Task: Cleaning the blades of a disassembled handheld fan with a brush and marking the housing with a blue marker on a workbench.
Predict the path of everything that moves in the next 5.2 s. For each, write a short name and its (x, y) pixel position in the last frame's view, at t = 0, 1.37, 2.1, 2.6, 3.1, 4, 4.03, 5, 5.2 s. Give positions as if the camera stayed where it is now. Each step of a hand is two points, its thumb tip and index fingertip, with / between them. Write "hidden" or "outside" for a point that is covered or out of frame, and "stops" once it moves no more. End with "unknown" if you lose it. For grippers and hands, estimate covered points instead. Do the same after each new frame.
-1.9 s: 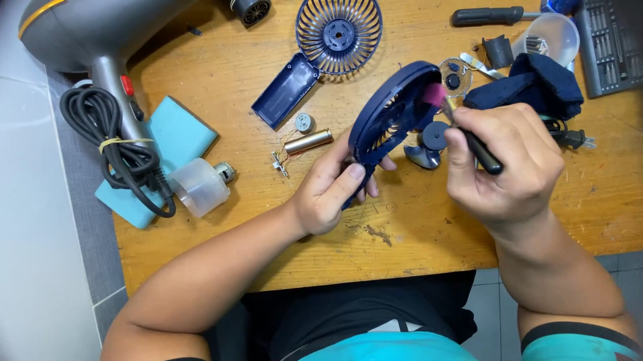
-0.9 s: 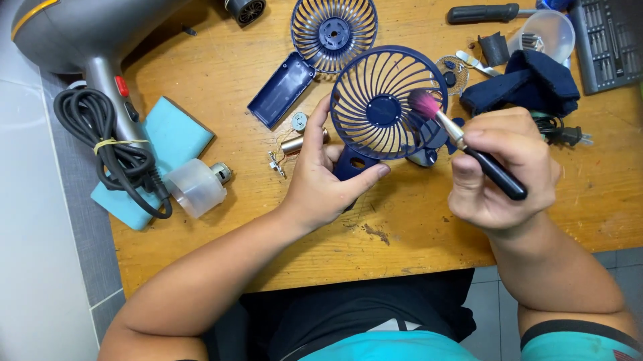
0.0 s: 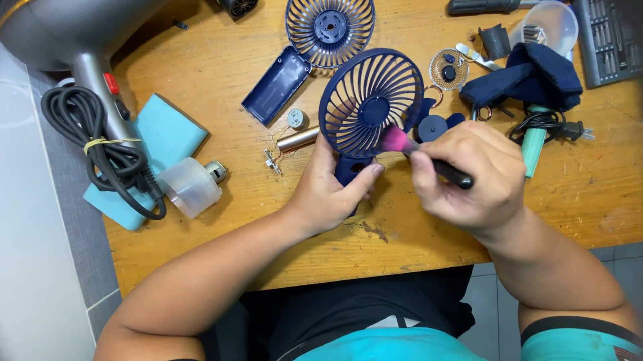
navy fan front grille with handle: (373, 112) (386, 119) (371, 128) (365, 146) (365, 146) (365, 146) (365, 146) (376, 136) (377, 127)
pink-bristled brush with black handle: (426, 158) (393, 171) (465, 131) (401, 109) (394, 138) (449, 109) (461, 107) (436, 127) (430, 133)
left hand: (379, 169)/(358, 130) (384, 178)/(379, 131) (378, 188)/(320, 117) unknown
right hand: (416, 152)/(422, 155) (389, 186)/(389, 164) (464, 138)/(466, 117) (392, 113)/(390, 98) (384, 150)/(384, 131) (441, 111)/(439, 93) (452, 106)/(451, 90) (436, 120)/(432, 116) (426, 131)/(427, 120)

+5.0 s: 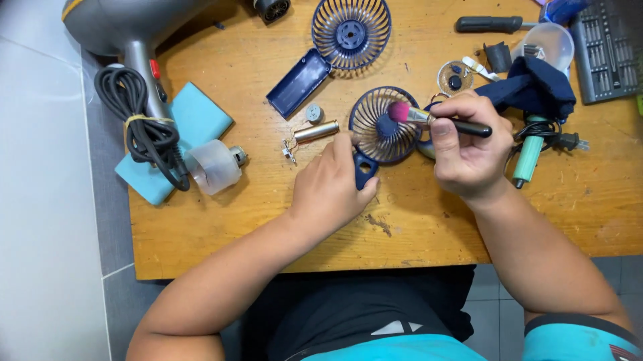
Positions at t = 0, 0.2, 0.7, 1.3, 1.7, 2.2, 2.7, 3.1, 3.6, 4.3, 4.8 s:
navy fan front grille with handle: (386, 126) (387, 118) (409, 118) (398, 108) (396, 109) (391, 103) (385, 91) stops
pink-bristled brush with black handle: (440, 121) (434, 125) (429, 144) (435, 142) (435, 151) (417, 147) (430, 135) (421, 148) (424, 146) (430, 142) (440, 146)
left hand: (372, 184)/(352, 144) (372, 174)/(353, 119) (386, 168)/(398, 156) (379, 161)/(390, 149) (378, 167)/(387, 144) (373, 166)/(382, 147) (374, 152)/(383, 134) stops
right hand: (439, 114)/(436, 112) (430, 122)/(432, 114) (418, 153)/(421, 137) (425, 139)/(426, 136) (426, 160)/(426, 144) (414, 152)/(409, 139) (423, 148)/(422, 130) (414, 163)/(409, 141) (418, 158)/(411, 138) (427, 150)/(419, 132) (436, 155)/(431, 138)

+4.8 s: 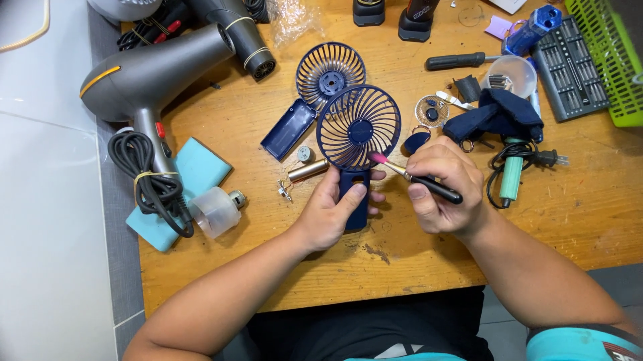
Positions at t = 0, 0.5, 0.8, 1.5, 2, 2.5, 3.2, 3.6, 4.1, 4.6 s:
navy fan front grille with handle: (360, 132) (361, 131) (367, 133) (372, 137) (369, 135) (369, 133) (366, 130) (372, 134) stops
pink-bristled brush with black handle: (415, 178) (408, 173) (406, 172) (400, 174) (412, 176) (402, 168) (409, 178) (404, 171) (394, 185) (391, 177)
right hand: (411, 188)/(407, 172) (402, 182)/(400, 170) (400, 180)/(397, 166) (392, 183)/(390, 169) (407, 185)/(406, 171) (395, 176)/(395, 164) (403, 189)/(401, 171) (396, 181)/(395, 163) (385, 195)/(383, 180) (382, 187)/(383, 173)

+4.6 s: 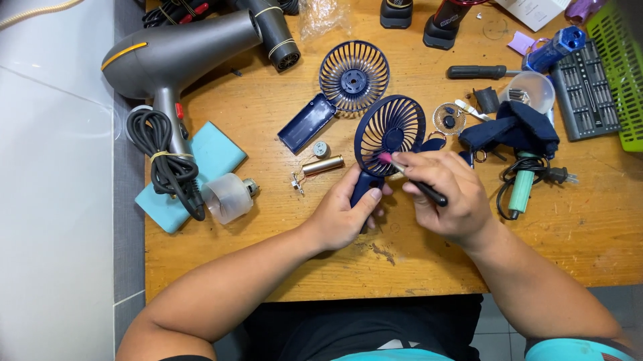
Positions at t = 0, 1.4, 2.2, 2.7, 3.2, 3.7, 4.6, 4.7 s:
navy fan front grille with handle: (392, 140) (395, 141) (394, 141) (402, 148) (404, 147) (392, 139) (409, 155) (408, 154)
pink-bristled brush with black handle: (413, 178) (427, 171) (426, 183) (410, 187) (421, 173) (442, 168) (437, 170) (440, 163)
left hand: (377, 193)/(382, 162) (378, 193)/(383, 163) (379, 195)/(384, 163) (382, 198)/(388, 164) (383, 197)/(390, 167) (374, 191)/(383, 166) (385, 204)/(393, 168) (384, 203)/(394, 173)
right hand: (403, 187)/(404, 174) (414, 175)/(419, 162) (413, 195)/(415, 179) (397, 194)/(398, 184) (411, 178)/(411, 165) (429, 175)/(431, 160) (421, 171)/(428, 159) (432, 164)/(443, 154)

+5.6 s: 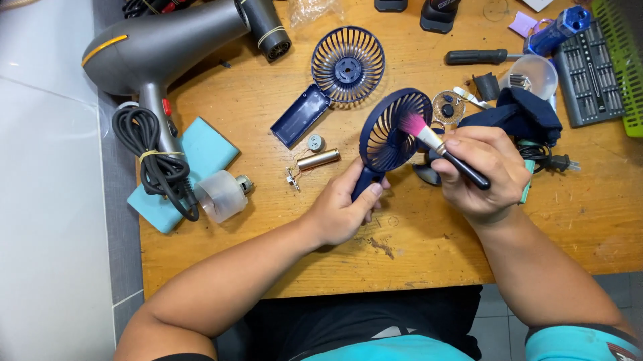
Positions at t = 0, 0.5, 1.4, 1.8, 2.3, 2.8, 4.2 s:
navy fan front grille with handle: (398, 135) (405, 136) (406, 141) (398, 142) (389, 136) (376, 125) (380, 131)
pink-bristled brush with black handle: (446, 153) (444, 151) (440, 157) (441, 163) (446, 153) (436, 174) (586, 135)
left hand: (380, 187)/(386, 172) (381, 189)/(391, 161) (380, 189)/(389, 151) (369, 189)/(380, 156) (368, 188)/(377, 157) (362, 182)/(372, 160) (373, 191)/(377, 167)
right hand: (436, 164)/(450, 143) (442, 162)/(443, 150) (428, 168)/(429, 153) (432, 171)/(430, 158) (433, 156)/(436, 151) (430, 176)/(428, 167) (579, 148)/(573, 132)

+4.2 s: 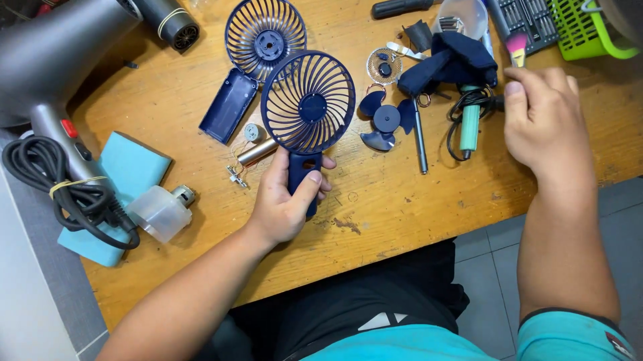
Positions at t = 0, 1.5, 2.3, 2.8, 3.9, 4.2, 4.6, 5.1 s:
navy fan front grille with handle: (311, 108) (318, 108) (297, 101) (307, 109) (327, 124) stops
blue and silver marker: (487, 42) hidden (375, 65) (440, 78) (382, 146) (379, 145) (368, 154) (369, 149)
dark navy cloth: (454, 64) hidden (491, 30) stops
left hand: (318, 174)/(318, 147) (318, 173)/(320, 148) (308, 170)/(307, 140) (316, 170)/(322, 151) (330, 182)/(337, 160) (329, 183)/(336, 162) (328, 184)/(334, 166) (324, 182)/(332, 168)

